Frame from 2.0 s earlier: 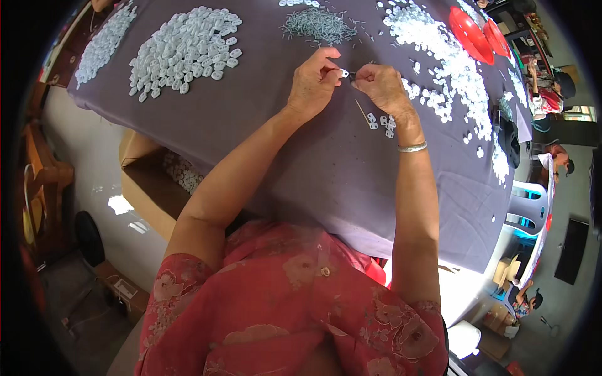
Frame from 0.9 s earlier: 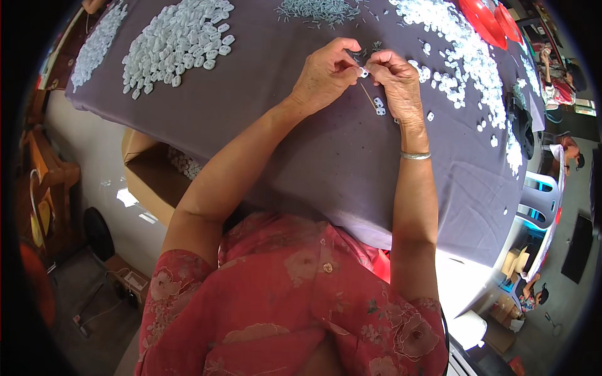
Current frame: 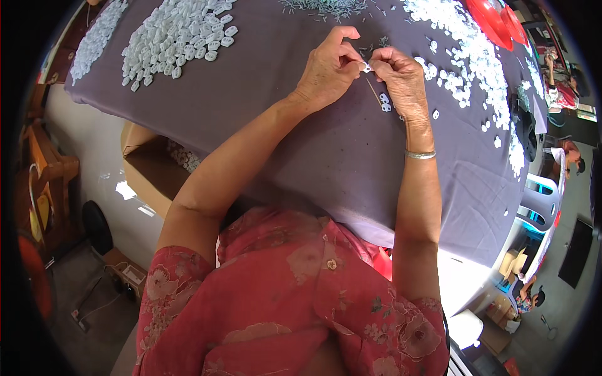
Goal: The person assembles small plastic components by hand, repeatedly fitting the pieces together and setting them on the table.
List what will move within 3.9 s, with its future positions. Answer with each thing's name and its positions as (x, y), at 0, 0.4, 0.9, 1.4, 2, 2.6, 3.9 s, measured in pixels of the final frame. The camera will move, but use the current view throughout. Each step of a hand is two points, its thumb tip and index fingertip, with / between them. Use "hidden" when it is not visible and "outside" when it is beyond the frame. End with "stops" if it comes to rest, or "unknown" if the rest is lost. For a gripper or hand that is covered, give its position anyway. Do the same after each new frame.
white plastic base piece: (367, 68) (367, 66) (367, 66) (361, 54) (362, 55) (368, 60) (367, 60)
white plastic cover piece: hidden hidden hidden (416, 109) (414, 106) (396, 53) (374, 49)
left hand: (362, 65)/(357, 39) (362, 64)/(357, 37) (365, 64)/(359, 38) (358, 53)/(349, 32) (360, 53)/(353, 32) (366, 58)/(360, 37) (364, 59)/(358, 38)
right hand: (372, 62)/(371, 62) (375, 61)/(373, 62) (402, 48)/(390, 52) (439, 105)/(438, 102) (417, 113)/(420, 107) (398, 56)/(396, 52) (381, 50)/(376, 46)

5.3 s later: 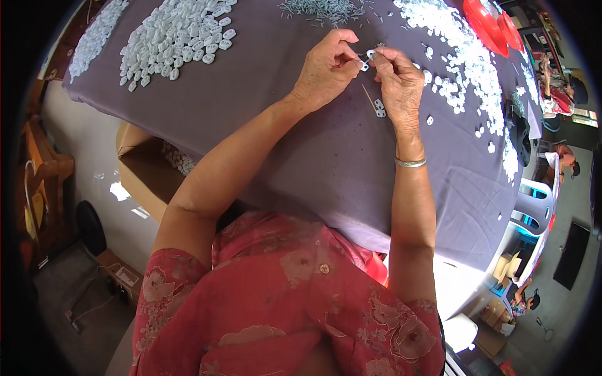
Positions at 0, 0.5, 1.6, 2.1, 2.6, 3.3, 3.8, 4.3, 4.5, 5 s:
white plastic base piece: (364, 67) (365, 67) (364, 66) (363, 70) (361, 74) (357, 79) (335, 65) (313, 51) (253, 54) hidden
white plastic cover piece: (371, 55) (371, 55) (366, 63) (365, 68) (362, 73) (357, 79) (335, 64) (312, 51) (252, 53) hidden
left hand: (360, 64)/(356, 43) (362, 66)/(358, 43) (361, 65)/(356, 43) (359, 63)/(362, 45) (361, 68)/(362, 51) (356, 70)/(370, 51) (352, 68)/(368, 49) (310, 39)/(312, 33) (253, 46)/(254, 44) (266, 36)/(263, 31)
right hand: (377, 55)/(375, 50) (376, 56)/(373, 52) (364, 72)/(369, 58) (364, 75)/(367, 60) (353, 77)/(361, 64) (347, 83)/(362, 83) (339, 80)/(357, 83) (434, 62)/(429, 80) (447, 90)/(442, 97) (431, 117)/(434, 113)

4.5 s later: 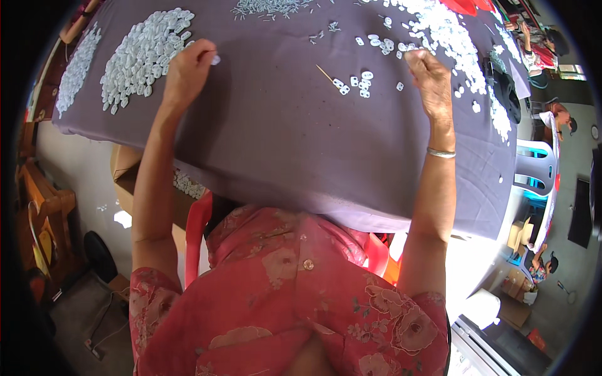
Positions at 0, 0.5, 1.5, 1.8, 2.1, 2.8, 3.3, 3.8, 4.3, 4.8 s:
white plastic base piece: (400, 86) (399, 85) (313, 56) (314, 56) (309, 52) (299, 45) (297, 43) (300, 43) stops
left hand: (213, 52)/(214, 50) (221, 40)/(218, 36) (316, 61)/(315, 46) (313, 59)/(313, 44) (314, 62)/(317, 54) (298, 45)/(296, 34) (298, 43)/(295, 30) (299, 44)/(295, 27) stops
right hand: (410, 52)/(408, 61) (403, 85)/(407, 80) (320, 57)/(316, 53) (319, 55)/(315, 52) (316, 58)/(319, 57) (316, 42)/(322, 38) (323, 42)/(324, 46) (319, 33)/(314, 34) (316, 32)/(313, 37) (313, 35)/(311, 39)

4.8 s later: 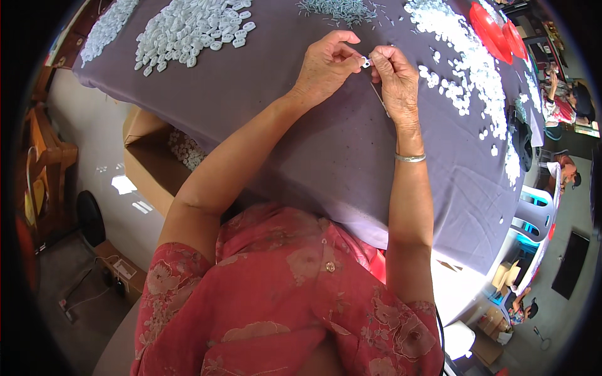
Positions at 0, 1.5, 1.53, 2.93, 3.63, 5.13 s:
white plastic cover piece: hidden hidden hidden (409, 102) (387, 54) (369, 58)
right hand: (374, 53)/(370, 56) (376, 49)/(369, 48) (377, 49)/(370, 48) (414, 103)/(414, 100) (390, 56)/(391, 52) (375, 58)/(375, 52)

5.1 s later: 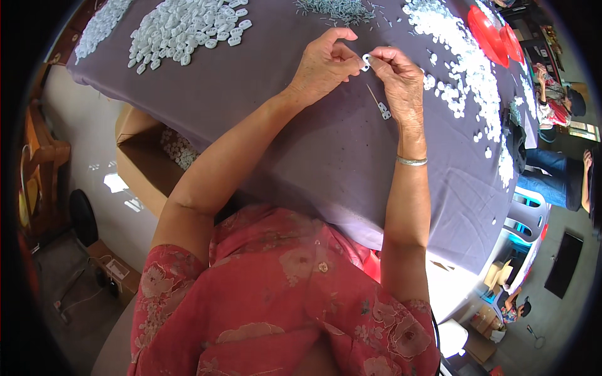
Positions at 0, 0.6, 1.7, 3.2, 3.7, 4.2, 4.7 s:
white plastic base piece: (364, 67) (362, 58) (364, 69) hidden hidden (286, 47) (247, 43)
white plastic cover piece: (367, 59) (364, 56) (364, 68) hidden hidden (286, 47) (247, 43)
white plastic base piece: hidden hidden hidden hidden hidden (404, 116) (403, 94)
left hand: (362, 63)/(358, 41) (356, 57)/(349, 37) (361, 63)/(363, 43) (351, 66)/(367, 50) (346, 61)/(362, 38) (280, 36)/(284, 29) (314, 46)/(311, 34)
right hand: (373, 59)/(373, 53) (363, 61)/(363, 53) (359, 70)/(363, 60) (339, 76)/(354, 82) (333, 73)/(350, 79) (397, 74)/(399, 75) (401, 99)/(403, 91)

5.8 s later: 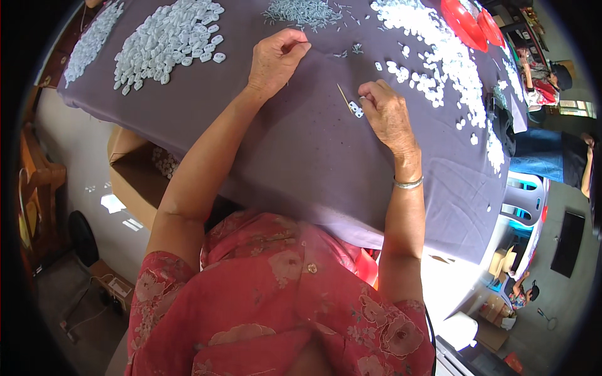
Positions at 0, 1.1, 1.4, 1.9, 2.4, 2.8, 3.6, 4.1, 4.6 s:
white plastic base piece: (362, 99) (296, 26) (304, 32) (330, 55) (334, 61) (331, 60) (339, 73) (340, 78) (351, 72)
small metal pin: (288, 84) (288, 84) (306, 73) (341, 55) (334, 56) (333, 56) (343, 52) hidden hidden
left hand: (308, 45)/(306, 42) (293, 25)/(293, 21) (299, 34)/(298, 29) (325, 53)/(325, 37) (330, 62)/(331, 41) (329, 60)/(331, 41) (337, 70)/(348, 59) (339, 73)/(339, 65) (347, 74)/(354, 74)
right hand: (366, 96)/(365, 92) (304, 71)/(306, 69) (288, 82)/(297, 78) (348, 55)/(344, 56) (342, 48)/(337, 50) (340, 50)/(337, 51) (350, 48)/(347, 52) (349, 48)/(346, 52) (364, 49)/(362, 54)

